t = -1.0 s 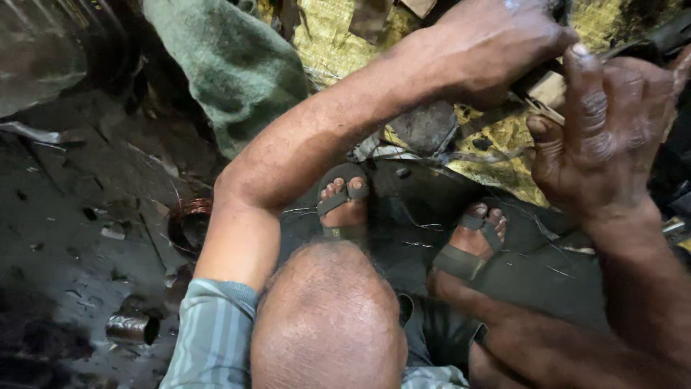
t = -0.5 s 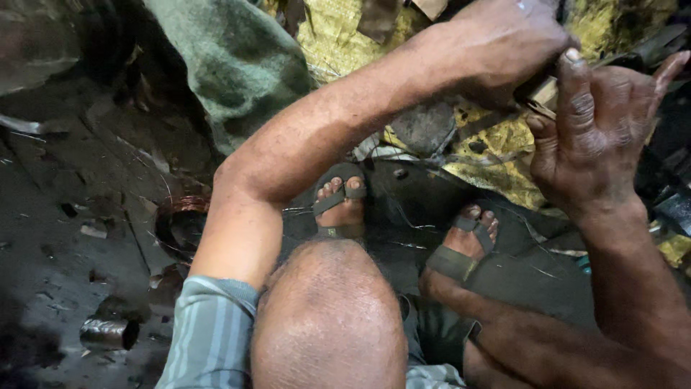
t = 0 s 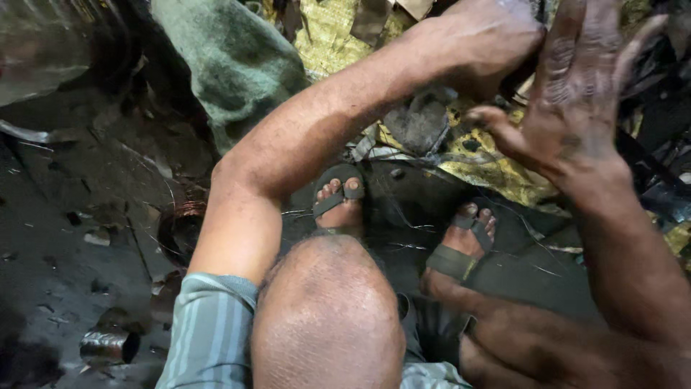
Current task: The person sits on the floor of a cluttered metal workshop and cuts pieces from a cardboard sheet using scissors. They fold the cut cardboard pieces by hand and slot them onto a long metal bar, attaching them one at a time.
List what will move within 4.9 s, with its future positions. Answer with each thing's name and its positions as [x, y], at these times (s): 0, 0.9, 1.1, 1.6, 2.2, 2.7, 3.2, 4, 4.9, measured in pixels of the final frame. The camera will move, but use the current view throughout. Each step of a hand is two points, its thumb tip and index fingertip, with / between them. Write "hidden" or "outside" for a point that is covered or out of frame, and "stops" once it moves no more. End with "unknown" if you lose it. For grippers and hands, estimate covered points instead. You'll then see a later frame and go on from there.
long black metal bar: [524, 73] [514, 104] [511, 105] [508, 113] [491, 95] [474, 91] [481, 93] [508, 102] [498, 98]
folded cardboard piece: [525, 90] [469, 120] [469, 140] [472, 145] [465, 94] [443, 82] [446, 94] [492, 117] [465, 88]
left hand: [492, 83]/[523, 61] [455, 90]/[494, 75] [469, 87]/[488, 79] [474, 91]/[509, 75] [464, 89]/[525, 19] [480, 87]/[461, 87] [459, 99]/[446, 95] [451, 109]/[442, 116] [496, 86]/[470, 93]
right hand: [475, 118]/[579, 1] [510, 153]/[509, 43] [507, 167]/[491, 49] [500, 171]/[492, 89] [493, 137]/[472, 73] [473, 128]/[462, 59] [492, 132]/[475, 63] [518, 153]/[498, 90] [503, 131]/[476, 73]

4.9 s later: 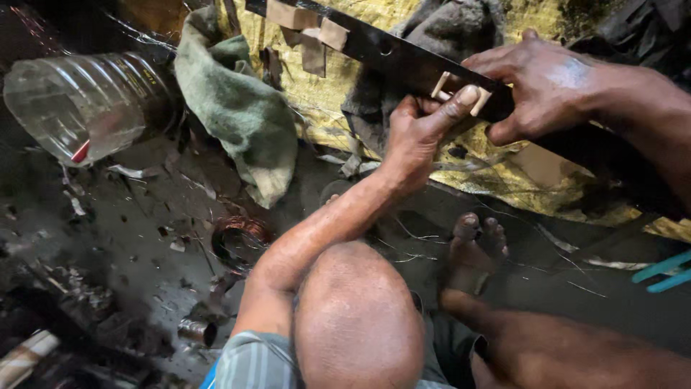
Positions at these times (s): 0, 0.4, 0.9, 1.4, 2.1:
folded cardboard piece: [459, 94] [453, 114] [458, 89] [448, 98] [452, 88]
left hand: [462, 93]/[450, 101] [468, 112]/[451, 95] [469, 98]/[451, 94] [435, 88]/[440, 105] [428, 65]/[449, 86]
right hand: [499, 134]/[467, 78] [486, 152]/[455, 87] [479, 121]/[464, 76] [468, 130]/[453, 81] [468, 116]/[457, 82]

